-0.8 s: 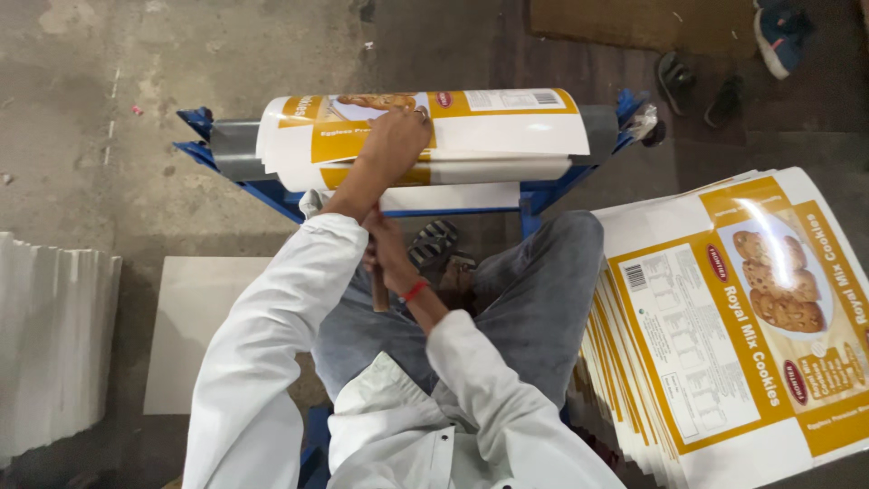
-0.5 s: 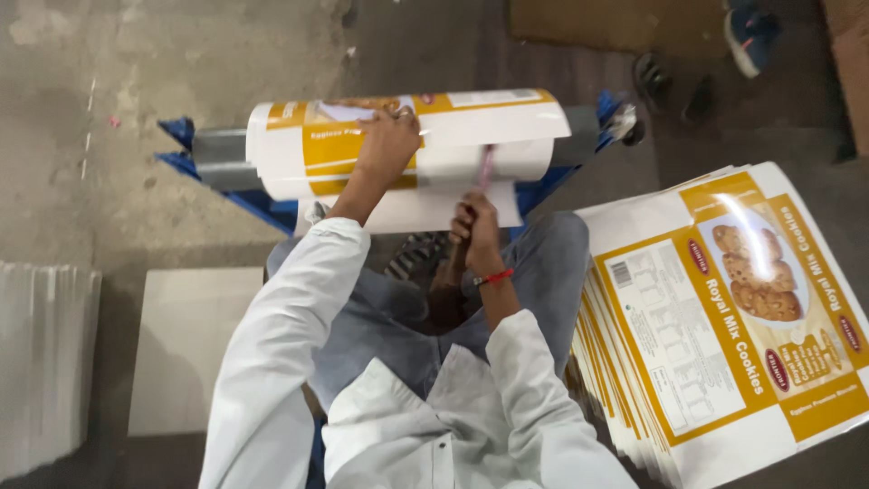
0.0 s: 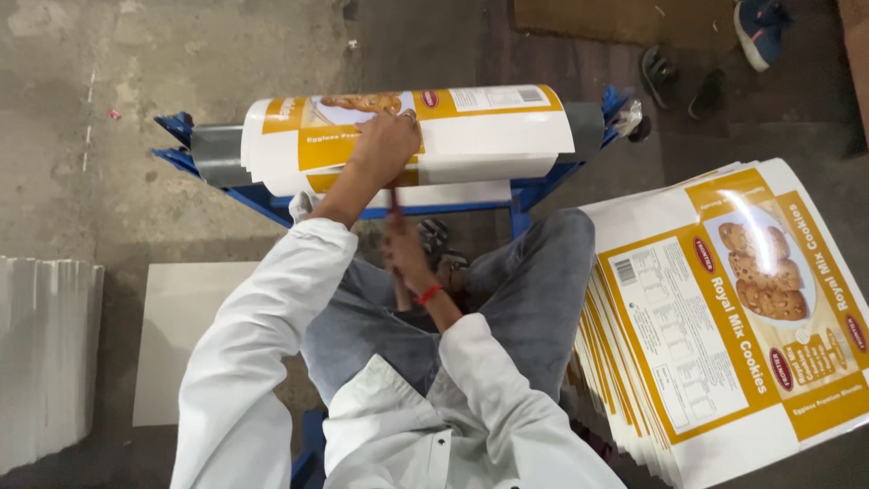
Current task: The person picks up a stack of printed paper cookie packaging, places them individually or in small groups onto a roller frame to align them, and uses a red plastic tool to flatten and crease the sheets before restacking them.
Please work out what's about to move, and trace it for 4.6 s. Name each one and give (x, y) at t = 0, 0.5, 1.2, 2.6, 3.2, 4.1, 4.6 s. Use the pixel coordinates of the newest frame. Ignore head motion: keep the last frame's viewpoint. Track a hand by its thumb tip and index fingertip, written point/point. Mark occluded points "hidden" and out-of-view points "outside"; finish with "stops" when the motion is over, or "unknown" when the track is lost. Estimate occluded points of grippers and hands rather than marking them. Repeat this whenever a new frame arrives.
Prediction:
red flat tool with brown handle: (398, 243) (499, 201) (464, 215) (427, 229) (517, 195) (458, 202) (471, 211)
bunch of printed cookie packaging sheets: (407, 125) (400, 129) (409, 126) (395, 123) (388, 122) (390, 122) (384, 107)
left hand: (399, 138)/(401, 131) (396, 129)/(394, 116) (396, 146)/(394, 129) (382, 139)/(384, 128) (379, 119)/(380, 113) (375, 136)/(375, 120) (378, 133)/(380, 121)
right hand: (401, 212)/(397, 231) (503, 187)/(492, 204) (468, 189)/(460, 209) (440, 196)/(434, 209) (515, 184)/(500, 197) (466, 188)/(458, 201) (477, 211)/(458, 222)

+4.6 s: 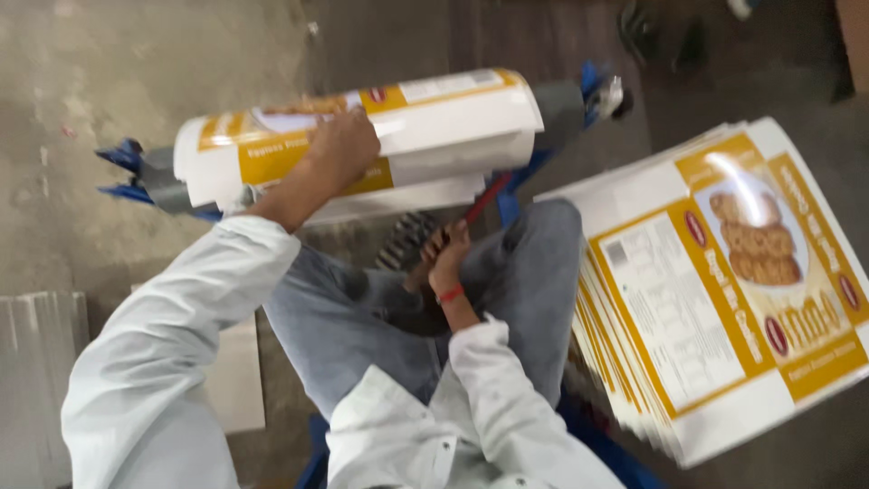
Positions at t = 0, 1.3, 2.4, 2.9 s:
red flat tool with brown handle: (459, 230) (453, 417) stops
bunch of printed cookie packaging sheets: (358, 129) (360, 145) (446, 229) (388, 221)
left hand: (355, 157)/(355, 144) (361, 168)/(357, 149) (268, 250)/(293, 242) (263, 325)/(298, 278)
right hand: (465, 226)/(447, 238) (564, 165)/(534, 168) (590, 291)/(589, 264) (454, 333)/(446, 320)

